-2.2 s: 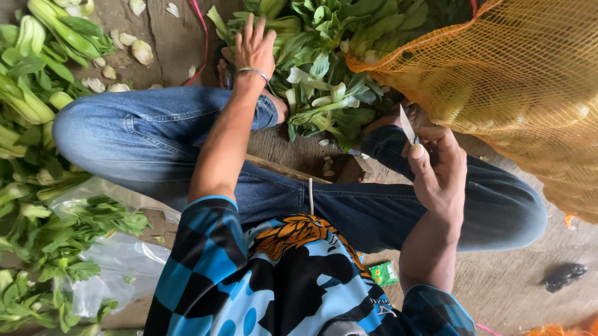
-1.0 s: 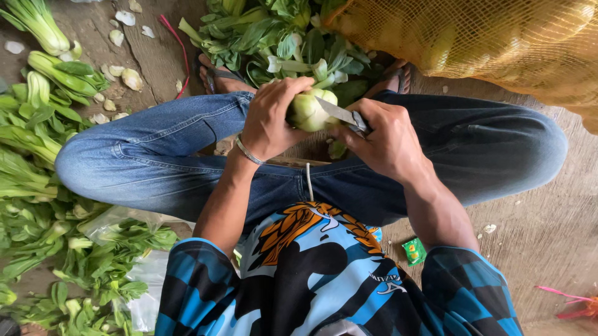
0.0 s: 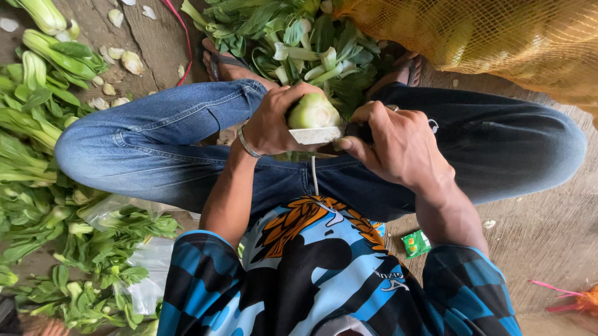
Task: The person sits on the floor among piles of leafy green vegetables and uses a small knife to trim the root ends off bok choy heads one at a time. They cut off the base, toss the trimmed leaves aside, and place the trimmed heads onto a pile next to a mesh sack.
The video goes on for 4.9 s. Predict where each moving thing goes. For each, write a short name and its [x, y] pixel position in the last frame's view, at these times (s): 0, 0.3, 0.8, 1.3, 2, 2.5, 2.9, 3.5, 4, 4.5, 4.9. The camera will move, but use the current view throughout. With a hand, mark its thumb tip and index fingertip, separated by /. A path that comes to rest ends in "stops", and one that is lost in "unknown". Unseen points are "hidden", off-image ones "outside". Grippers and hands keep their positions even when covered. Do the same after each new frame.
small knife with black handle: [336, 133] [332, 144] [370, 101] [369, 88] [386, 71] [414, 67] [448, 61] [457, 51] [426, 75] [396, 98] [389, 87]
bok choy head: [313, 114] [314, 125] [306, 156] [263, 76] outside hidden hidden hidden hidden hidden hidden
large bok choy head: hidden hidden hidden hidden hidden outside outside [360, 62] [390, 65] [327, 95] [340, 106]
left hand: [326, 145]/[321, 97] [323, 149]/[325, 112] [309, 180]/[320, 139] [258, 69]/[261, 54] [1, 138]/outside outside outside [339, 105]/[331, 73] [363, 131]/[329, 51] [338, 136]/[327, 65] [330, 140]/[344, 84]
right hand: [341, 142]/[364, 117] [333, 157]/[359, 129] [365, 116]/[396, 96] [367, 102]/[385, 81] [385, 80]/[398, 61] [411, 80]/[424, 58] [442, 75]/[456, 54] [413, 76]/[417, 46] [365, 99]/[421, 50] [356, 123]/[375, 75] [344, 130]/[362, 85]

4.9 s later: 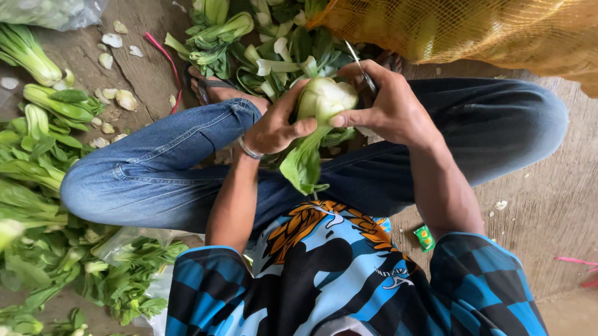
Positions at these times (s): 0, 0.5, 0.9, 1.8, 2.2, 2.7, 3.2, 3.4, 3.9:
small knife with black handle: [366, 77] [352, 79] [334, 105] [316, 138] [349, 89] [311, 157] [326, 116] [337, 91] [363, 60]
large bok choy head: [322, 103] [267, 72] [284, 82] [297, 121] [299, 148] [293, 133] [288, 135] [279, 146] [283, 125]
left hand: [318, 136]/[325, 82] [273, 96]/[262, 48] [303, 117]/[290, 62] [313, 157]/[303, 100] [314, 173]/[307, 120] [310, 144]/[298, 108] [309, 162]/[291, 111] [302, 171]/[286, 107] [299, 147]/[280, 82]
right hand: [331, 125]/[341, 80] [335, 113]/[349, 71] [340, 114]/[354, 84] [332, 145]/[335, 124] [354, 106]/[365, 86] [329, 158]/[332, 139] [338, 117]/[347, 102] [350, 96]/[358, 83] [378, 67]/[382, 64]

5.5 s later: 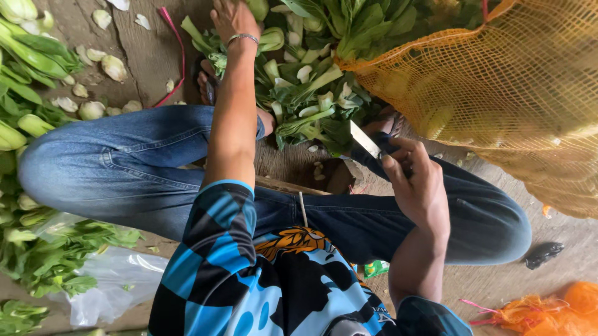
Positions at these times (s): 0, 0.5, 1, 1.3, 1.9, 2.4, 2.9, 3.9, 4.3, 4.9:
small knife with black handle: [377, 154] [358, 184] [337, 226] [336, 229] [334, 246] [361, 207] [353, 220] [420, 203] [397, 190] [408, 205]
bok choy head: hidden [260, 57] [316, 182] [322, 193] [315, 217] [310, 256] [321, 225] [370, 215] [359, 197] [294, 165]
loose bok choy leaf: hidden hidden hidden hidden hidden hidden hidden hidden [314, 214] [387, 201]
right hand: [385, 159]/[395, 144] [357, 199]/[371, 178] [345, 234]/[360, 224] [345, 239]/[358, 232] [341, 252]/[352, 244] [365, 219]/[381, 210] [320, 252]/[330, 212] [375, 237]/[381, 188] [355, 216]/[368, 177] [364, 217]/[389, 185]

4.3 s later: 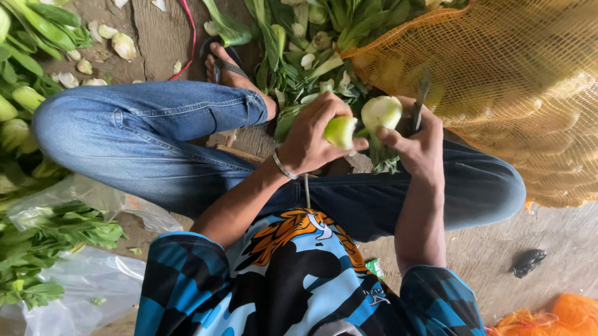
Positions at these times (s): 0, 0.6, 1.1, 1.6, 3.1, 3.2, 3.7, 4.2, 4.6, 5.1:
small knife with black handle: [419, 105] [430, 118] [358, 139] [393, 107] [365, 106] [372, 111] [395, 108] [420, 104] [386, 140] [358, 160]
bok choy head: [381, 118] [319, 85] [334, 120] [319, 156] hidden hidden hidden hidden hidden hidden
small bok choy head: [275, 41] [275, 41] [275, 41] [275, 41] [275, 41] [275, 32] [274, 33] [356, 113] [319, 120] [329, 140]
loose bok choy leaf: [338, 132] [409, 117] hidden hidden hidden hidden hidden hidden hidden hidden
left hand: [367, 148]/[350, 107] [328, 110]/[319, 70] [329, 152]/[336, 120] [310, 183]/[322, 151] [242, 27]/[234, 21] [287, 39]/[266, 25] [286, 40]/[248, 15] [344, 133]/[358, 89] [354, 149]/[340, 104] [349, 162]/[356, 127]
right hand: [379, 133]/[387, 104] [387, 138]/[412, 100] [354, 150]/[366, 135] [386, 117]/[398, 121] [371, 127]/[376, 105] [378, 131]/[382, 109] [402, 128]/[409, 107] [382, 139]/[392, 104] [380, 153]/[383, 137] [360, 171]/[372, 150]

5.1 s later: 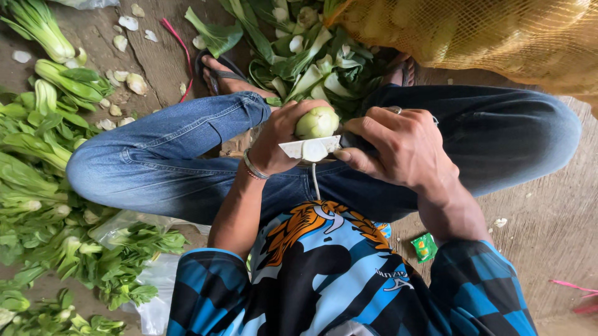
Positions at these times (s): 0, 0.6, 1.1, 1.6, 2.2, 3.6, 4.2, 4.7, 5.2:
small knife with black handle: [333, 144] [325, 160] [343, 133] [318, 165] [350, 133] [380, 43] [345, 66] [373, 83] [415, 84]
small bok choy head: [317, 123] [314, 140] [310, 159] [310, 148] [311, 146] [341, 60] hidden hidden hidden
left hand: [333, 145]/[327, 105] [323, 160]/[327, 125] [323, 177]/[324, 147] [319, 166]/[322, 133] [320, 174]/[319, 133] [339, 95]/[341, 85] outside outside outside
right hand: [337, 155]/[348, 128] [336, 169]/[345, 138] [343, 146]/[350, 120] [329, 174]/[338, 144] [341, 155]/[343, 123] [350, 67]/[366, 28] [330, 95]/[341, 45] [356, 106]/[364, 55] [395, 101]/[413, 45]

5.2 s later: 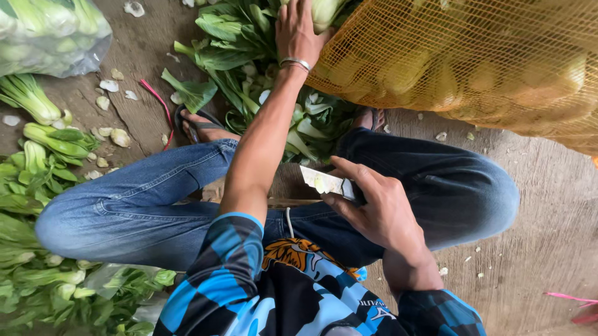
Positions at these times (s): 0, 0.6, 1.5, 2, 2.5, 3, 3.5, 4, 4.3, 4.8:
small knife with black handle: [340, 187] [308, 191] [265, 229] [264, 229] [260, 244] [266, 227] [296, 188] [303, 175] [303, 159] [299, 162]
large bok choy head: [323, 13] [165, 128] [240, 207] [242, 212] [234, 229] [233, 235] [207, 233] [238, 176] [203, 157] [72, 152]
left hand: [336, 24]/outside [95, 103]/[135, 71] [266, 232]/[259, 179] [271, 215]/[247, 183] [263, 219]/[236, 199] [266, 244]/[235, 206] [249, 242]/[217, 201] [228, 154]/[246, 151] [194, 142]/[206, 135] [49, 149]/[56, 140]
right hand: [327, 199]/[334, 157] [304, 201]/[299, 174] [281, 238]/[282, 226] [278, 240]/[281, 230] [274, 248]/[277, 240] [283, 235]/[288, 225] [301, 198]/[311, 188] [306, 188]/[319, 171] [309, 174]/[318, 158] [305, 175]/[309, 159]

